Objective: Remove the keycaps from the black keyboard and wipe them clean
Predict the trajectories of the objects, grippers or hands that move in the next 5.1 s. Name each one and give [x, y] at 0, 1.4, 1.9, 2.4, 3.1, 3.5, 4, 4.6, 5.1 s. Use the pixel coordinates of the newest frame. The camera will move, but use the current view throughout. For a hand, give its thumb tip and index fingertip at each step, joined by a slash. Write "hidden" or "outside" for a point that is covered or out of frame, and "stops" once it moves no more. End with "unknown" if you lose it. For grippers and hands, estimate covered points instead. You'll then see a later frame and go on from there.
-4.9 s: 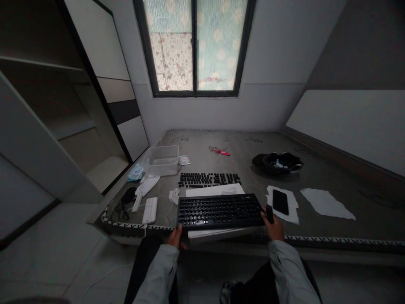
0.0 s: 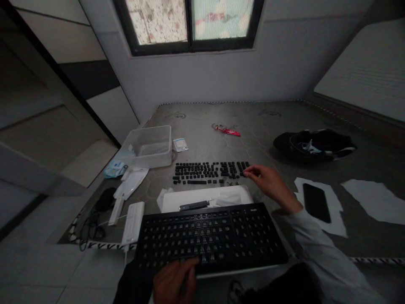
white cleaning wipe: [227, 200] [227, 200] [227, 200] [227, 200] [231, 193] [221, 211] [224, 214] [225, 208] [220, 207]
small black keycap: [244, 172] [208, 199] [215, 206] [213, 207] [217, 206] [218, 210] [221, 215] [221, 210] [217, 204]
left hand: [190, 267]/[198, 262] [211, 201]/[206, 197] [217, 208]/[211, 203] [218, 211]/[212, 203] [223, 211]/[216, 202] [221, 216]/[222, 210] [227, 220]/[223, 211] [225, 212]/[219, 207] [220, 210]/[216, 199]

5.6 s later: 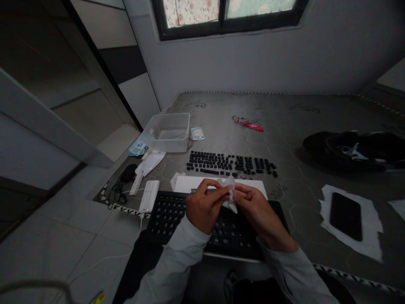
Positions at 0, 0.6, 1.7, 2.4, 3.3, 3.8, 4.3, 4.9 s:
white cleaning wipe: [230, 193] [234, 193] [235, 195] [235, 194] [243, 190] [245, 196] stops
left hand: [227, 195]/[231, 187] [228, 193]/[228, 187] [233, 193]/[228, 193] [227, 191]/[221, 192] [232, 199]/[228, 192] [232, 200]/[230, 192] [231, 194]/[235, 188] [231, 192]/[229, 191]
right hand: [229, 194]/[223, 184] [233, 190]/[226, 184] [233, 194]/[232, 184] [236, 188]/[234, 181] [244, 184]/[244, 181] [241, 187]/[238, 183] [237, 196]/[236, 187] [236, 195]/[234, 187]

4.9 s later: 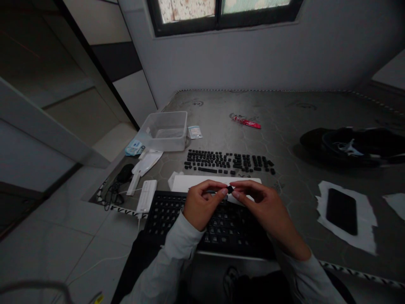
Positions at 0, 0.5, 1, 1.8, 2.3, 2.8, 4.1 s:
small black keycap: [230, 189] [230, 191] [231, 199] [232, 192] [232, 190] [280, 195] [276, 209]
left hand: [227, 190]/[226, 189] [231, 198]/[229, 189] [240, 207]/[227, 197] [231, 195]/[236, 185] [230, 192]/[231, 190] [237, 200]/[239, 201] [235, 200]/[237, 202]
right hand: [233, 193]/[230, 185] [233, 190]/[231, 187] [232, 191]/[230, 188] [235, 195]/[234, 187] [232, 193]/[231, 189] [279, 194]/[279, 193] [275, 209]/[275, 211]

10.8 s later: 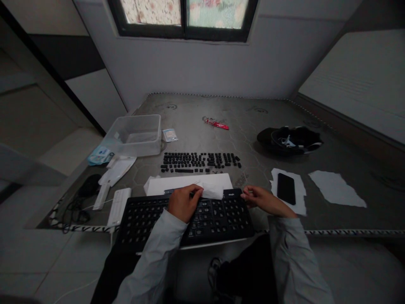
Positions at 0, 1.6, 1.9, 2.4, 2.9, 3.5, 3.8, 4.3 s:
white cleaning wipe: [211, 190] [211, 190] [211, 190] [211, 190] [211, 190] [211, 190] [205, 193] [203, 183]
long black keycap: [237, 160] [237, 160] [237, 158] [237, 150] [203, 177] [198, 183] [194, 178] [197, 181]
left hand: [201, 190]/[204, 192] [193, 186]/[197, 188] [193, 183]/[197, 185] [193, 182]/[197, 184] [201, 187]/[204, 184] [199, 184]/[200, 184] [194, 179]/[193, 179] [200, 185]/[200, 183]

